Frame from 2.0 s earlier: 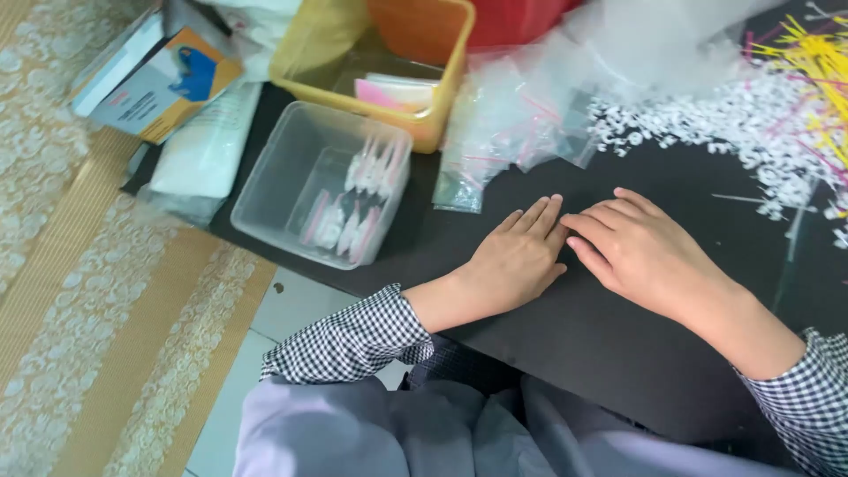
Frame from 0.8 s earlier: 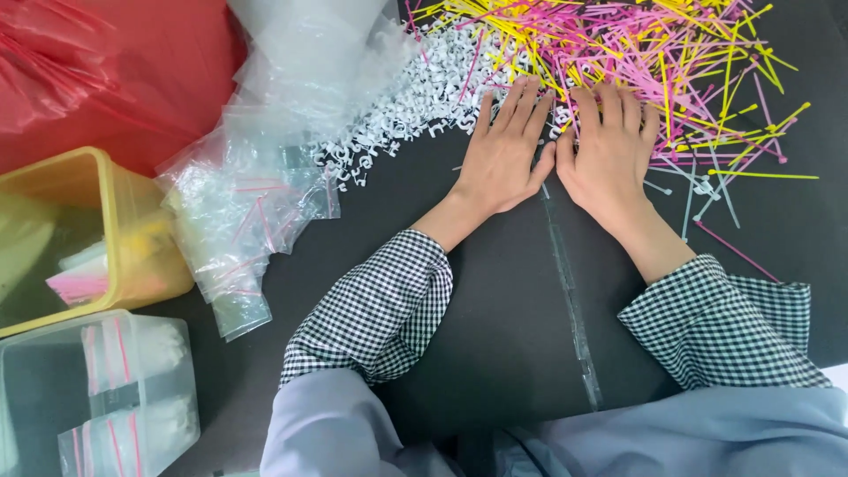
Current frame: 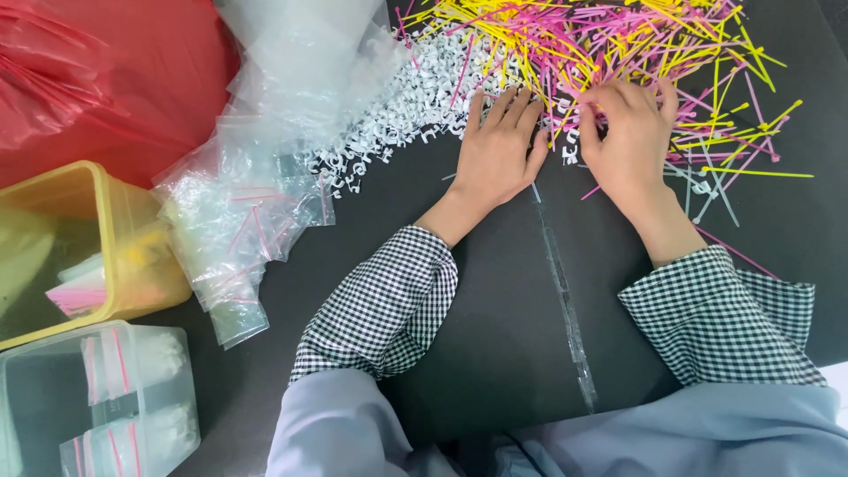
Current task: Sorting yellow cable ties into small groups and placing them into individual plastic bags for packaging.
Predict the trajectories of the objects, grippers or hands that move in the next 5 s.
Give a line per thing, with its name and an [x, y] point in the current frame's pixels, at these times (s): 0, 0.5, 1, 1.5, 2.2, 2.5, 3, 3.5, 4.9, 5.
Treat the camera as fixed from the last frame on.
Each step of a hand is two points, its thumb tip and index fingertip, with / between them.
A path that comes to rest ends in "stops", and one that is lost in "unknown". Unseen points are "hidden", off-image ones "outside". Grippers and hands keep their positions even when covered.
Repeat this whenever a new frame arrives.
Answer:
small bundle of yellow cable ties: hidden hidden hidden hidden [570, 139] [556, 103] [555, 118] [555, 122] [562, 138] [561, 138]
left hand: [543, 131]/[536, 98] [539, 128]/[531, 114] [559, 140]/[547, 88] [547, 139]/[539, 96] [556, 141]/[566, 105] [531, 116]/[542, 86] [534, 124]/[531, 119] [536, 127]/[531, 121] [549, 143]/[536, 138] [548, 142]/[537, 135]
right hand: [588, 108]/[587, 100] [635, 105]/[629, 75] [605, 116]/[604, 104] [580, 130]/[576, 118] [571, 139]/[564, 132] [632, 98]/[616, 82] [624, 94]/[627, 69] [615, 114]/[618, 106] [606, 118]/[615, 105] [591, 121]/[604, 103]

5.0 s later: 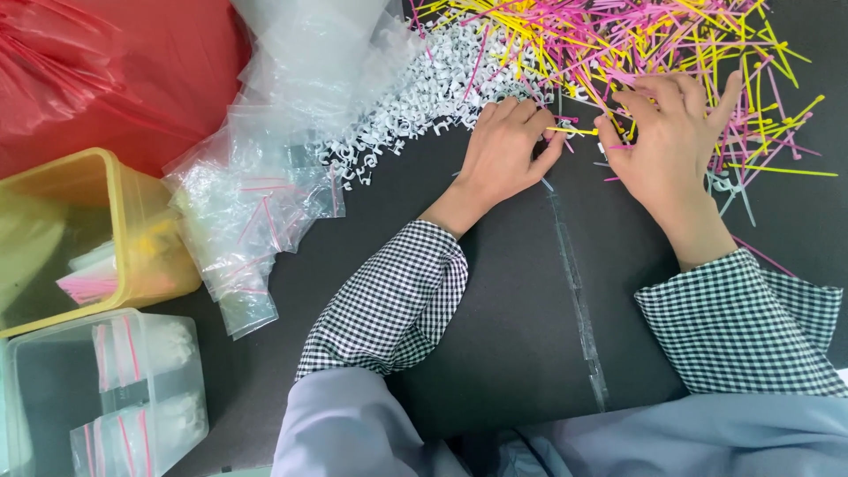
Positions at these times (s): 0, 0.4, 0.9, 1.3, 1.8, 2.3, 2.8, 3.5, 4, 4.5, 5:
small bundle of yellow cable ties: [572, 131] [572, 120] [564, 103] [569, 132] [560, 108] [526, 174] [379, 240] [328, 287] [337, 277] [362, 262] [362, 262]
yellow cable tie: hidden hidden [596, 101] [583, 117] [579, 87] [566, 105] [455, 193] [411, 241] hidden hidden hidden
left hand: [558, 136]/[547, 128] [559, 127]/[554, 112] [555, 114]/[551, 68] [552, 127]/[560, 108] [534, 113]/[544, 91] [526, 130]/[527, 114] [423, 234]/[394, 167] [429, 244]/[414, 226] [421, 233]/[410, 220] [492, 95]/[496, 91] [519, 112]/[530, 106]
right hand: [602, 115]/[617, 96] [616, 115]/[623, 113] [631, 111]/[634, 103] [613, 121]/[616, 114] [628, 106]/[643, 60] [603, 124]/[618, 73] [497, 184]/[494, 183] [412, 237]/[414, 234] [448, 211]/[443, 200] [518, 132]/[512, 107] [529, 129]/[537, 123]

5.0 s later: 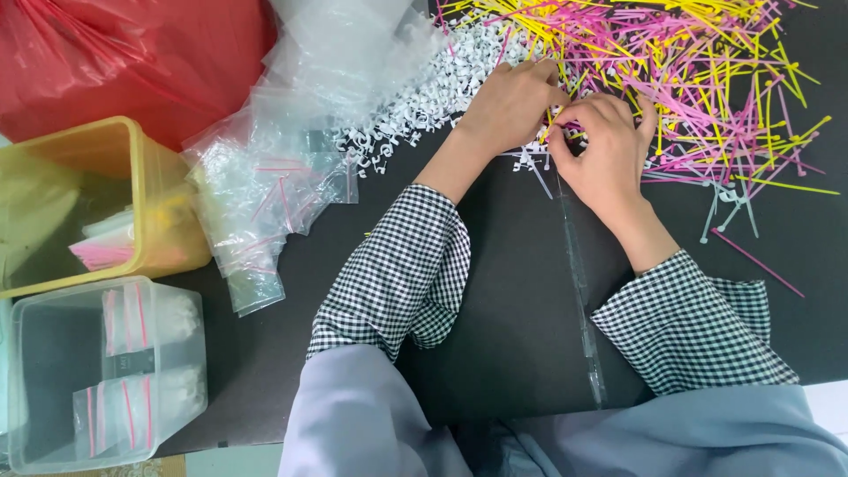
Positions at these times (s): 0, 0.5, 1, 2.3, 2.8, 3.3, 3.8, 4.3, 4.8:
small bundle of yellow cable ties: [404, 242] [404, 242] [404, 242] [404, 242] [384, 249] [414, 239] [399, 237] stops
yellow cable tie: hidden hidden [570, 96] [471, 149] [417, 238] hidden hidden hidden hidden
yellow cable tie: hidden hidden [566, 15] [439, 213] [411, 229] hidden hidden hidden hidden
yellow cable tie: hidden hidden hidden hidden hidden hidden [569, 154] [617, 133] [516, 162]
left hand: [545, 112]/[557, 107] [544, 78]/[550, 76] [552, 38]/[562, 25] [419, 221]/[425, 182] [397, 254]/[390, 239] [400, 243]/[403, 229] [545, 179]/[548, 157] [567, 141]/[572, 140] [458, 163]/[457, 164]
right hand: [556, 129]/[565, 124] [563, 115]/[579, 109] [590, 118]/[590, 98] [516, 152]/[515, 150] [453, 221]/[453, 220] [442, 239]/[435, 225] [601, 151]/[597, 141] [675, 144]/[676, 141] [668, 117]/[672, 80]

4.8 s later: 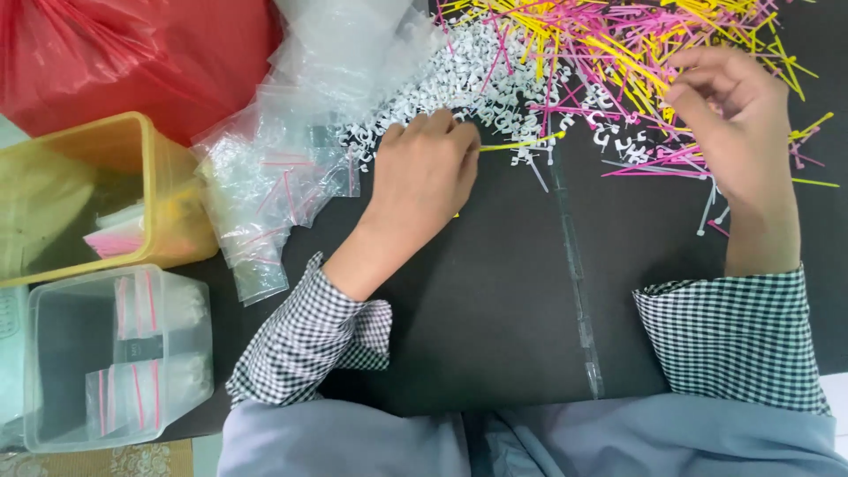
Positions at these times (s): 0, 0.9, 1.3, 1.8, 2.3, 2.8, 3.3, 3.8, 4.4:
small bundle of yellow cable ties: [408, 226] [411, 230] [419, 234] [391, 234] stops
yellow cable tie: [519, 143] [421, 240] hidden hidden hidden hidden hidden hidden hidden
yellow cable tie: [631, 62] [411, 222] hidden hidden hidden hidden hidden hidden hidden
left hand: [463, 145]/[462, 145] [413, 245]/[408, 217] [444, 226]/[433, 194] [539, 80]/[521, 80] [541, 74]/[527, 72] [528, 55]/[523, 60] [511, 49]/[512, 54] [509, 49]/[513, 50] [451, 73]/[446, 83]
right hand: [671, 99]/[675, 62] [435, 235]/[427, 219] [468, 204]/[463, 178] [587, 96]/[575, 74] [581, 72]/[576, 60] [586, 49]/[587, 49] [556, 58]/[561, 65] [546, 77]/[534, 68] [565, 90]/[562, 81]

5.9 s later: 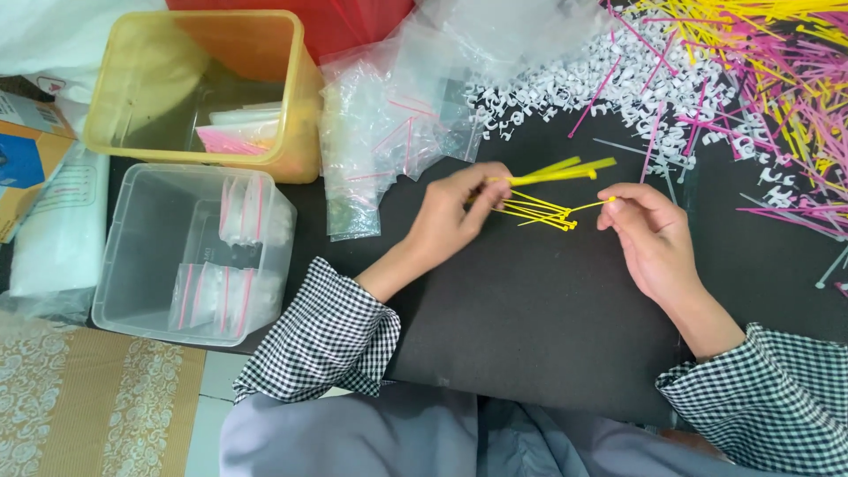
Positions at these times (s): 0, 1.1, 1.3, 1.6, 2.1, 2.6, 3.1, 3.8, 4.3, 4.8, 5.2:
small bundle of yellow cable ties: [534, 212] [534, 212] [540, 213] [529, 209] [530, 210] [538, 214] [538, 214] [555, 211] stops
few yellow cable ties: [559, 172] [542, 166] [541, 202] [539, 163] [591, 185] [542, 207] hidden hidden hidden hidden hidden
bunch of yellow cable ties: hidden hidden hidden hidden hidden hidden hidden hidden hidden outside [832, 86]
left hand: [501, 185]/[512, 182] [487, 181]/[487, 174] [516, 216]/[521, 203] [495, 189]/[500, 177] [519, 239]/[507, 168] [514, 221]/[515, 198] [564, 187]/[566, 151] [781, 162]/[796, 139] [778, 155]/[797, 123] [813, 144]/[822, 125] [784, 106]/[784, 93]
right hand: [615, 210]/[602, 200] [585, 213]/[591, 180] [587, 213]/[586, 202] [596, 208]/[593, 200] [620, 200]/[619, 196] [566, 230]/[561, 198] [796, 175]/[801, 152] [820, 142]/outside [828, 142]/[838, 141] outside [829, 139]/outside

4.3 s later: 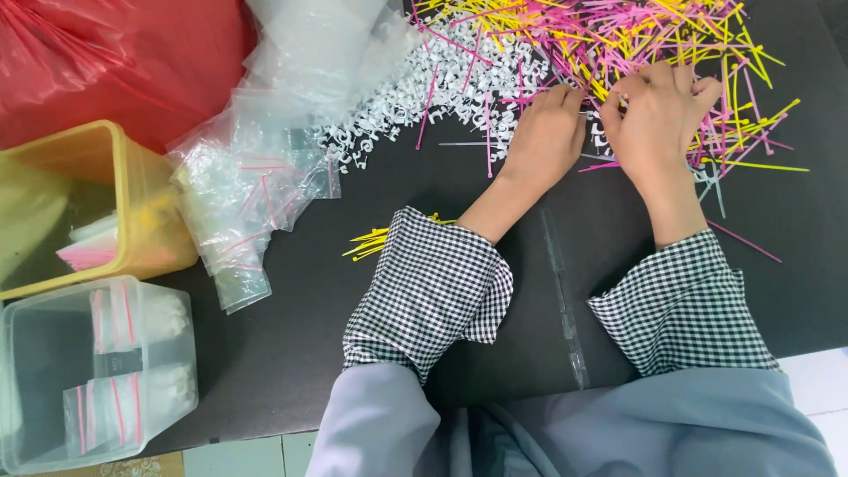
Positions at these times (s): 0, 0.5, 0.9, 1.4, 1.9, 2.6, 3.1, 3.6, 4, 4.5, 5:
bunch of yellow cable ties: hidden [620, 94] [583, 54] [611, 121] [595, 34] [576, 51] [550, 51] [498, 124] [392, 238] [331, 204] [402, 240]
pink cable tie: hidden hidden hidden hidden [633, 40] [586, 51] [601, 66] hidden hidden hidden hidden
left hand: [579, 119]/[581, 88] [594, 104]/[595, 86] [557, 81]/[555, 69] [563, 127]/[564, 137] [584, 69]/[580, 64] [575, 60]/[577, 45] [533, 21]/[540, 8] [450, 149]/[449, 150] [357, 242]/[367, 232] [310, 219]/[317, 212] [379, 251]/[384, 239]
right hand: [613, 95]/[620, 92] [654, 86]/[654, 78] [608, 94]/[622, 81] [641, 90]/[642, 80] [656, 71]/[649, 66] [598, 88]/[589, 79] [622, 80]/[613, 73] [517, 137]/[549, 83] [431, 242]/[426, 234] [467, 196]/[464, 200] [428, 241]/[416, 223]

